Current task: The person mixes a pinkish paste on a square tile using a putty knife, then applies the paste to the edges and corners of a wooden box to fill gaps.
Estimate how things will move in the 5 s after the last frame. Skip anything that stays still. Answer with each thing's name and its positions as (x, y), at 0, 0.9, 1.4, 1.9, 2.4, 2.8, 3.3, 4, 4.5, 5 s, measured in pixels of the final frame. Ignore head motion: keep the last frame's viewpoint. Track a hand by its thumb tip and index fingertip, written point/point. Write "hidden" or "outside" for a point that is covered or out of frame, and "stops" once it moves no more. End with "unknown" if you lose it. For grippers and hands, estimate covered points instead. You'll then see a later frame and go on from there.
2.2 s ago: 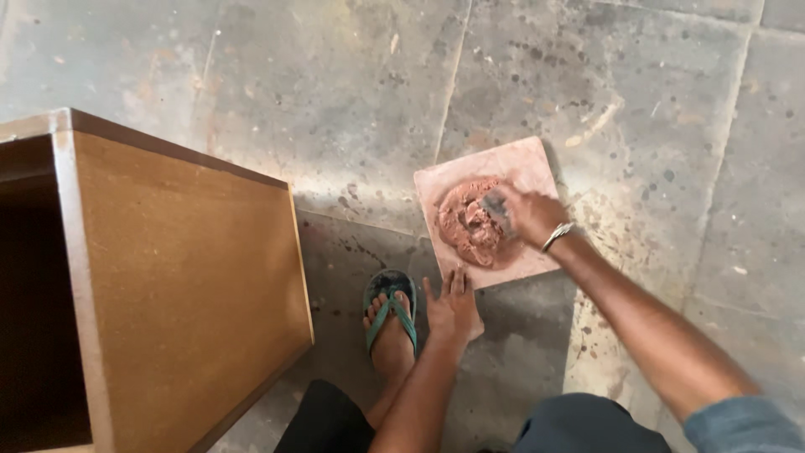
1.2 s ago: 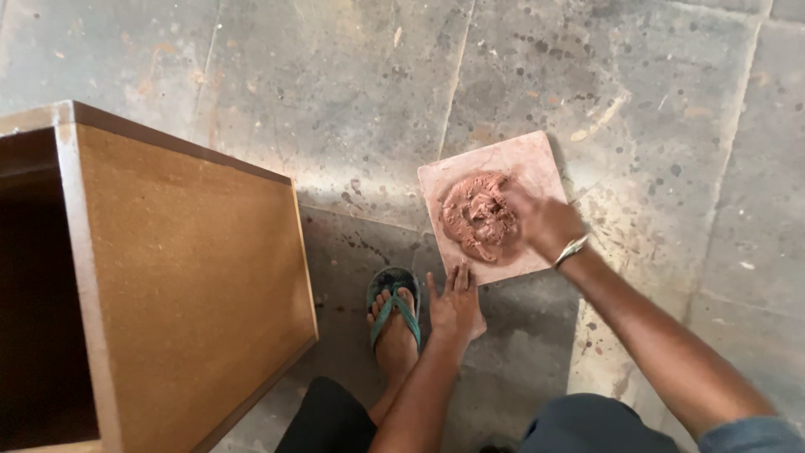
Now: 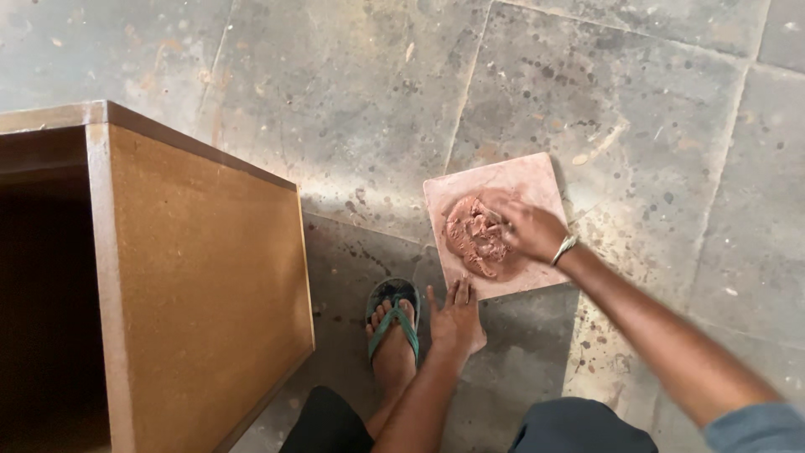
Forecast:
metal putty knife: (498, 214) (513, 293) (521, 253) (485, 225) (498, 221) (511, 226) (529, 220) (518, 246) (498, 203) (485, 218)
right hand: (501, 231)/(486, 211) (518, 292)/(520, 287) (529, 243)/(533, 233) (491, 216)/(495, 203) (514, 220)/(502, 206) (523, 228)/(508, 200) (537, 211)/(539, 212) (521, 234)/(520, 220) (506, 211)/(506, 206) (494, 227)/(492, 202)

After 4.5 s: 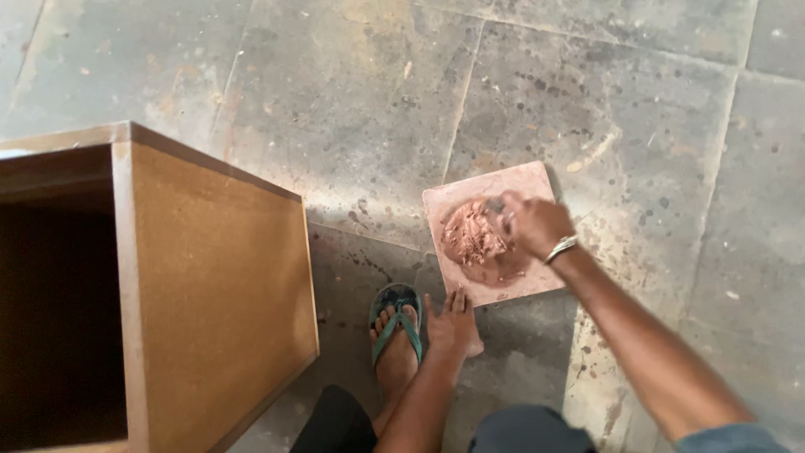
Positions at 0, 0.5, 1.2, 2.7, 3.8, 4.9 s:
metal putty knife: (498, 211) (486, 226) (475, 185) (465, 186) (490, 232) (523, 263)
lump of pinkish paste: (475, 234) (473, 235) (486, 234) (493, 239) (487, 230) (495, 233)
right hand: (506, 218)/(506, 214) (495, 234)/(492, 211) (486, 180)/(479, 169) (465, 192)/(456, 166) (493, 257)/(494, 247) (529, 251)/(530, 241)

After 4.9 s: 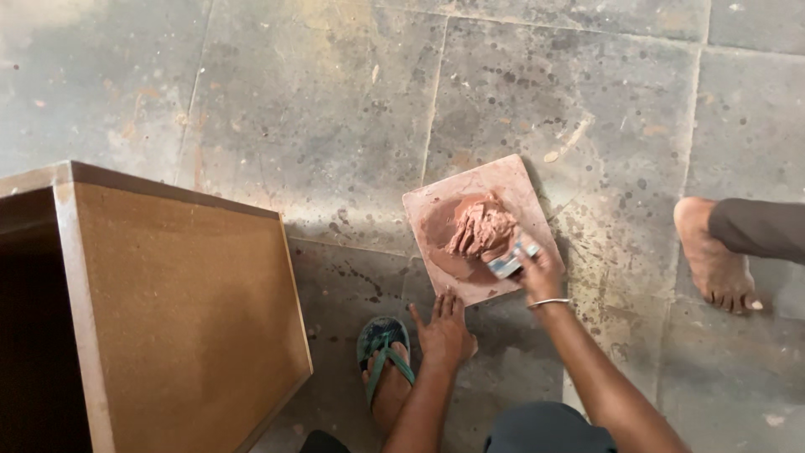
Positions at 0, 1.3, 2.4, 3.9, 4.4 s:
metal putty knife: (511, 257) (484, 221) (484, 268) (507, 242) (509, 186)
right hand: (516, 244)/(515, 234) (501, 222)/(502, 190) (487, 253)/(491, 251) (505, 235)/(503, 224) (508, 173)/(514, 164)

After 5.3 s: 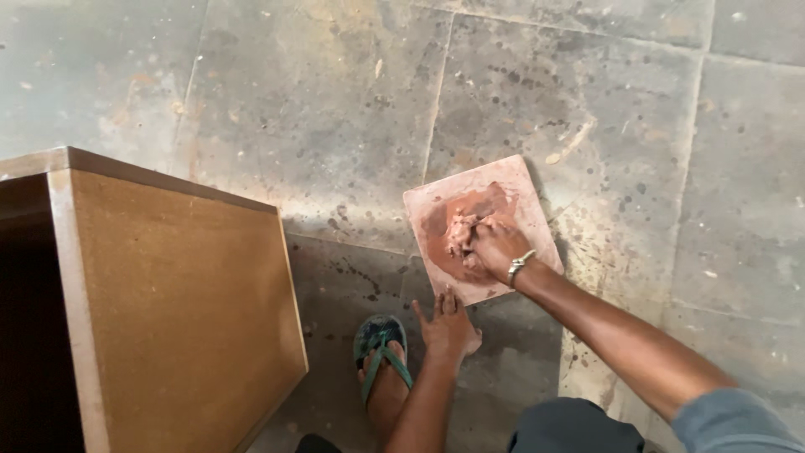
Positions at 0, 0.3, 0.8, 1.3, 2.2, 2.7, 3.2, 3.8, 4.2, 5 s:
metal putty knife: (477, 234) (553, 247) (516, 236) (472, 226) (494, 257) (469, 234) (463, 220) (453, 221) (452, 205) (461, 234)
lump of pinkish paste: (469, 237) (482, 240) (480, 223) (464, 228) (470, 223) (464, 223) (460, 226) (462, 237) (466, 235) (471, 227)
left hand: (476, 332)/(453, 289) (477, 334)/(455, 294) (477, 335)/(456, 294) (474, 329)/(454, 293) (471, 335)/(454, 296) (472, 333)/(455, 295) (474, 332)/(456, 294) (477, 337)/(459, 293) (477, 333)/(458, 292) (465, 325)/(453, 315)
right hand: (474, 258)/(476, 246) (560, 235)/(558, 234) (511, 222)/(509, 215) (476, 251)/(472, 238) (497, 249)/(500, 240) (480, 244)/(469, 229) (469, 236)/(460, 218) (450, 220)/(437, 208) (462, 204)/(449, 198) (451, 265)/(441, 263)

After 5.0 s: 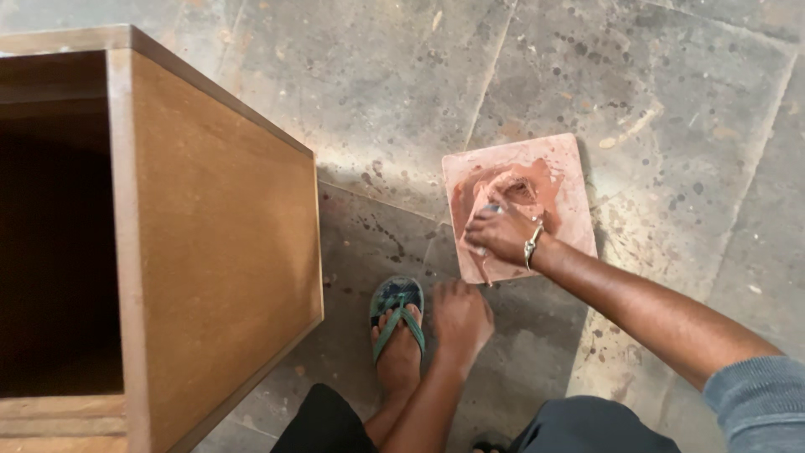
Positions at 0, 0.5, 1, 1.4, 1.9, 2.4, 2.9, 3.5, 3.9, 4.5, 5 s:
metal putty knife: (492, 211) (507, 220) (581, 249) (523, 261) (518, 202) (508, 201) (574, 217) (546, 214) (498, 207) (525, 177) (554, 223)
left hand: (481, 303)/(470, 292) (473, 286)/(467, 259) (484, 289)/(477, 258) (484, 290)/(475, 261) (483, 292)/(477, 262) (487, 295)/(479, 266) (486, 295)/(481, 264) (482, 298)/(477, 267) (483, 293)/(477, 267) (484, 298)/(477, 265) (486, 302)/(479, 272)
right hand: (476, 242)/(466, 238) (532, 252)/(524, 253) (597, 235)/(590, 233) (534, 255)/(533, 245) (523, 230)/(509, 199) (508, 201)/(504, 189) (587, 206)/(582, 219) (539, 195)/(545, 179) (499, 214)/(494, 210) (520, 172)/(511, 169) (554, 214)/(554, 211)

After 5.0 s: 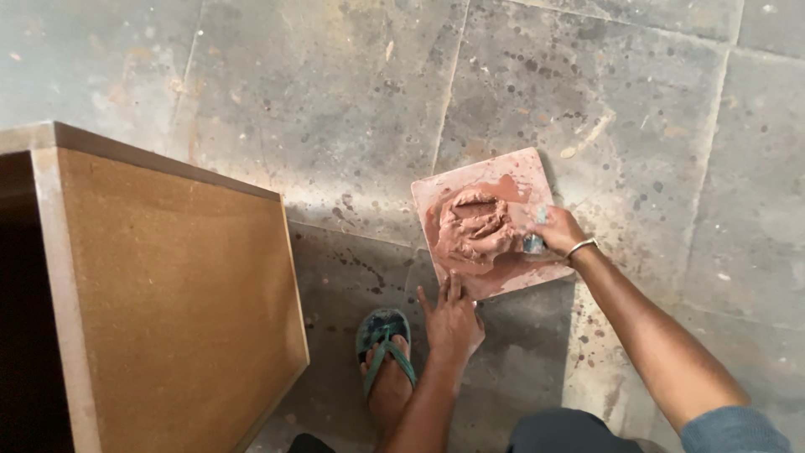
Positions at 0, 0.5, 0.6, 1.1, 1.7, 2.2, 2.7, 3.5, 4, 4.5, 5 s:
metal putty knife: (530, 230) (495, 174) (479, 183) (470, 232) (516, 287) (526, 224) (484, 216) (458, 210) (447, 219) (461, 241) (486, 218)
lump of pinkish paste: (475, 228) (477, 227) (474, 227) (463, 233) (474, 233) (476, 221) (474, 227) (467, 231) stops
left hand: (472, 318)/(463, 288) (470, 316)/(460, 286) (468, 314)/(458, 283) (468, 303)/(459, 286) (457, 312)/(450, 285) (462, 320)/(452, 290) (465, 315)/(455, 287) (465, 325)/(454, 289) (463, 323)/(452, 296) (442, 312)/(434, 303) (425, 273)/(419, 268)
right hand: (528, 222)/(528, 219) (500, 172)/(496, 155) (479, 189)/(471, 175) (486, 245)/(487, 241) (518, 286)/(520, 280) (519, 215)/(525, 196) (500, 221)/(503, 217) (457, 208)/(448, 194) (448, 229)/(443, 221) (470, 270)/(467, 266) (488, 214)/(485, 199)

